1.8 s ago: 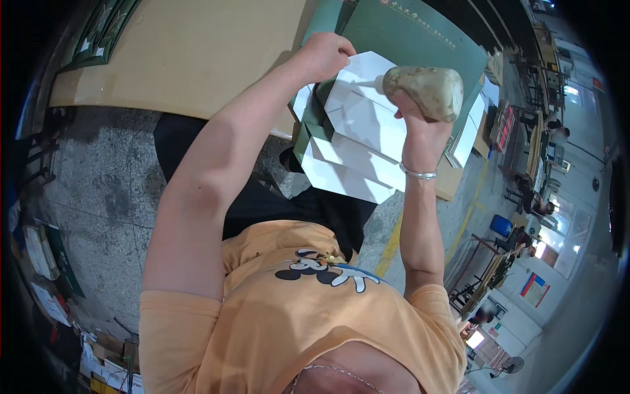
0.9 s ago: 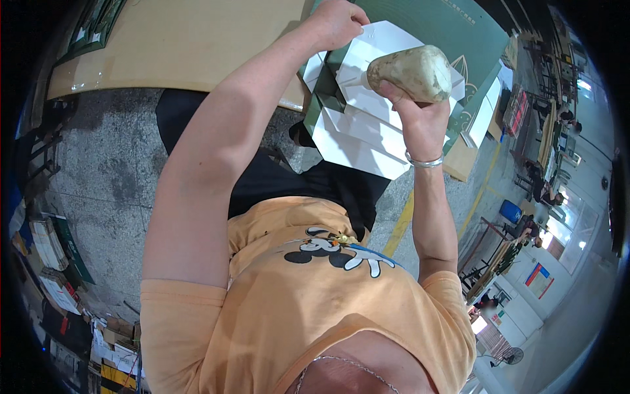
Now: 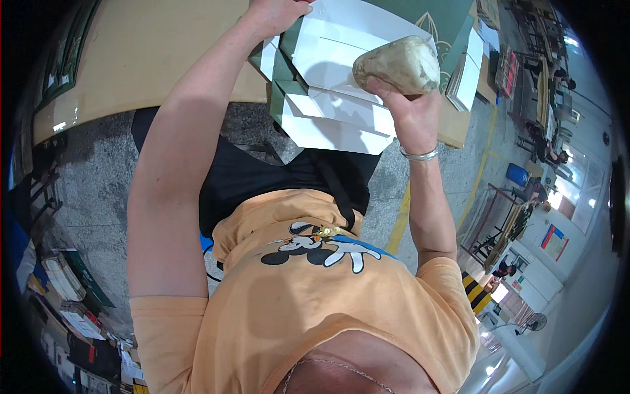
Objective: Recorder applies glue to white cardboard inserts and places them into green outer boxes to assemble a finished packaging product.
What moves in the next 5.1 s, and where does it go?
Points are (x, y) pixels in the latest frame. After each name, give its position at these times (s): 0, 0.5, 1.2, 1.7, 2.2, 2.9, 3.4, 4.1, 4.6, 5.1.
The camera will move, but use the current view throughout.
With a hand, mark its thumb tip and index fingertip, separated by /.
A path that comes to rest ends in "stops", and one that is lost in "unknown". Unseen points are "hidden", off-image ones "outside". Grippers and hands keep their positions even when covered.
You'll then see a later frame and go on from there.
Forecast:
glue squeeze bottle: (398, 66) (428, 87) (456, 110) (473, 112) (472, 112) (486, 73) (479, 62) (459, 95) (445, 115) (445, 115)
green paper bag with white flaps: (369, 16) (365, 25) (368, 31) (364, 29) (366, 23) outside outside (387, 2) (363, 57) (359, 52)
left hand: (310, 5)/(312, 5) (311, 4)/(310, 3) (308, 4)/(306, 5) (302, 7)/(301, 0) (299, 6)/(301, 0) (300, 11)/(300, 5) (292, 6)/(294, 2) (304, 47)/(309, 39) (259, 96)/(292, 63) (270, 102)/(292, 63)
right hand: (366, 86)/(391, 60) (395, 97)/(415, 78) (428, 110)/(443, 99) (450, 107)/(460, 104) (452, 106)/(460, 104) (458, 65)/(474, 64) (460, 59)/(470, 58) (447, 104)/(452, 93) (401, 126)/(389, 101) (381, 129)/(386, 97)

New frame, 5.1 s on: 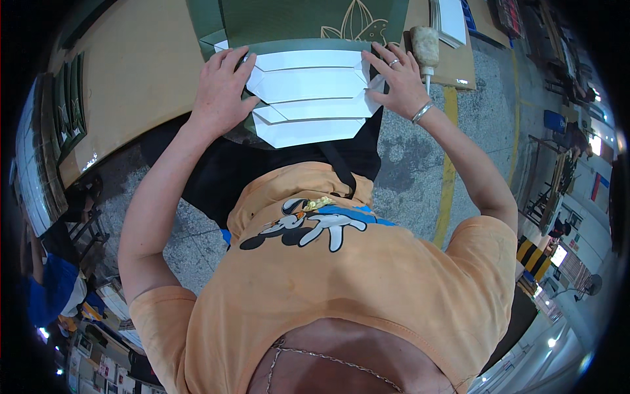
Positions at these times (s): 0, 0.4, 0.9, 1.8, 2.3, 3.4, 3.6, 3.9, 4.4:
green paper bag with white flaps: (313, 20) (311, 17) (307, 7) outside outside (79, 85) stops
green paper bag with white flaps: (315, 109) (315, 109) (315, 109) (315, 109) (315, 109) (315, 109) (315, 109) (315, 109) (330, 31)
left hand: (249, 94)/(253, 54) (252, 85)/(254, 54) (269, 59)/(258, 51) (303, 50)/(271, 21) (152, 71)/(113, 69) (78, 114)/(69, 96) (97, 100)/(88, 88) (214, 110)/(199, 83) (272, 81)/(246, 75)
right hand: (374, 88)/(364, 53) (368, 83)/(370, 54) (348, 54)/(385, 33) (350, 42)/(391, 33) (260, 4)/outside (87, 111)/(97, 103) (87, 65)/(104, 56) outside (395, 77)/(394, 80)

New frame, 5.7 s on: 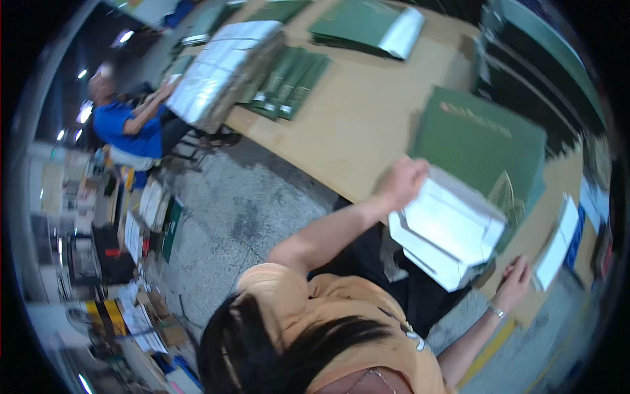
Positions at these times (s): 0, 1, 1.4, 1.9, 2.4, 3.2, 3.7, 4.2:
glue squeeze bottle: (512, 269) (526, 229) (456, 166) (450, 164) (451, 164) (438, 178) (437, 185) (447, 201)
green paper bag with white flaps: (472, 163) (475, 164) (478, 140) (477, 142) (478, 140) (484, 150) (498, 156) (454, 180)
left hand: (419, 175)/(421, 170) (415, 165)/(425, 153) (427, 164)/(430, 160) stops
right hand: (520, 259)/(517, 258) (531, 238)/(533, 219) (442, 177)/(474, 161) (439, 174)/(471, 160) (440, 175)/(470, 161) (438, 184)/(453, 178) (434, 191)/(454, 183) (443, 206)/(460, 200)

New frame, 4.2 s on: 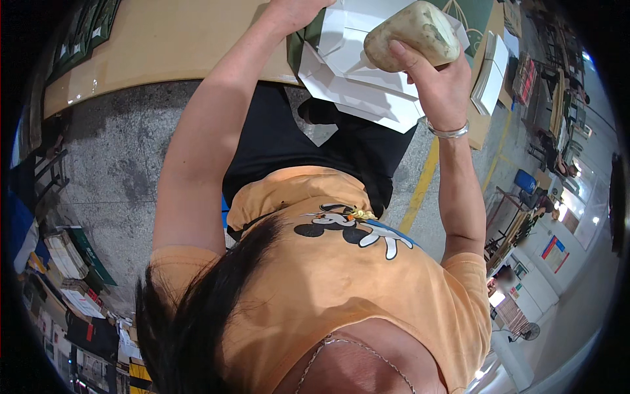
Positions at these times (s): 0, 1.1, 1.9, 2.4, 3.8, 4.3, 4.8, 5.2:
glue squeeze bottle: (411, 38) (484, 92) (506, 99) (527, 74) (459, 99) (466, 106) stops
green paper bag with white flaps: (372, 15) (389, 26) (389, 16) outside (383, 3) (387, 26) (372, 40) (368, 45)
left hand: outside outside outside (318, 0)/outside (311, 37)/(324, 21) (293, 79)/(326, 49) (294, 107)/(321, 76) (292, 115)/(320, 79)
right hand: (393, 46)/(409, 36) (471, 91)/(476, 87) (501, 97)/(506, 91) (518, 64)/(518, 64) (460, 84)/(469, 77) (411, 115)/(409, 80) (395, 123)/(402, 92) (386, 132)/(397, 98)

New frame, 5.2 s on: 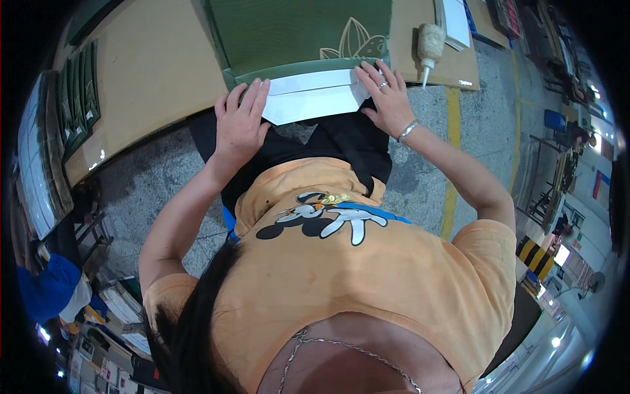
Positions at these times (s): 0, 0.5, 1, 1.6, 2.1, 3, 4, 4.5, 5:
glue squeeze bottle: (430, 45) (430, 45) (430, 45) (430, 45) (430, 45) (430, 45) (423, 45) (465, 43) (288, 23)
green paper bag with white flaps: (303, 34) (303, 32) (308, 31) outside (131, 24) (94, 83) (90, 99) stops
green paper bag with white flaps: (311, 92) (311, 92) (311, 92) (311, 92) (311, 92) (311, 92) (296, 25) (301, 19) outside
left hand: (266, 124)/(269, 84) (275, 101)/(264, 73) (277, 79)/(262, 61) (235, 70)/(218, 56) (104, 97)/(94, 83) (98, 119)/(93, 103) (229, 38)/(219, 23) (245, 57)/(243, 44) (252, 39)/(255, 35)
right hand: (368, 107)/(357, 69) (359, 93)/(362, 56) (348, 74)/(385, 57) (343, 29)/(370, 9) (171, 15)/outside (102, 112)/(115, 111) (427, 23)/(438, 26) (464, 39)/(454, 36) (270, 56)/(277, 29)

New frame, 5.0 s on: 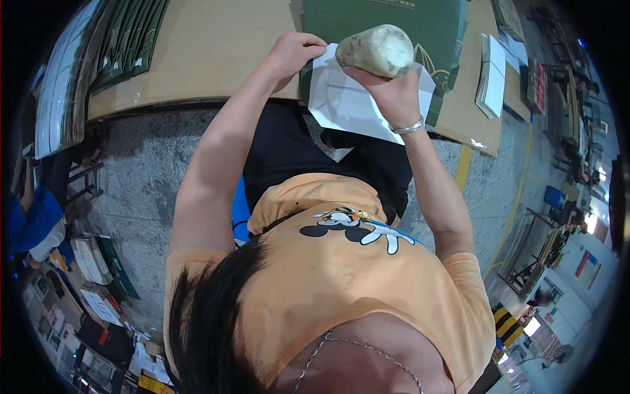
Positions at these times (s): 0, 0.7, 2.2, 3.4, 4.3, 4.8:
glue squeeze bottle: (375, 52) (371, 49) (352, 76) (398, 99) (452, 121) (469, 120)
green paper bag with white flaps: (379, 22) (385, 16) (392, 32) (367, 68) (370, 70) (372, 68)
right hand: (347, 73)/(359, 52) (346, 70)/(358, 49) (333, 102)/(344, 81) (377, 121)/(386, 104) (435, 134)/(438, 128) (452, 127)/(457, 123)

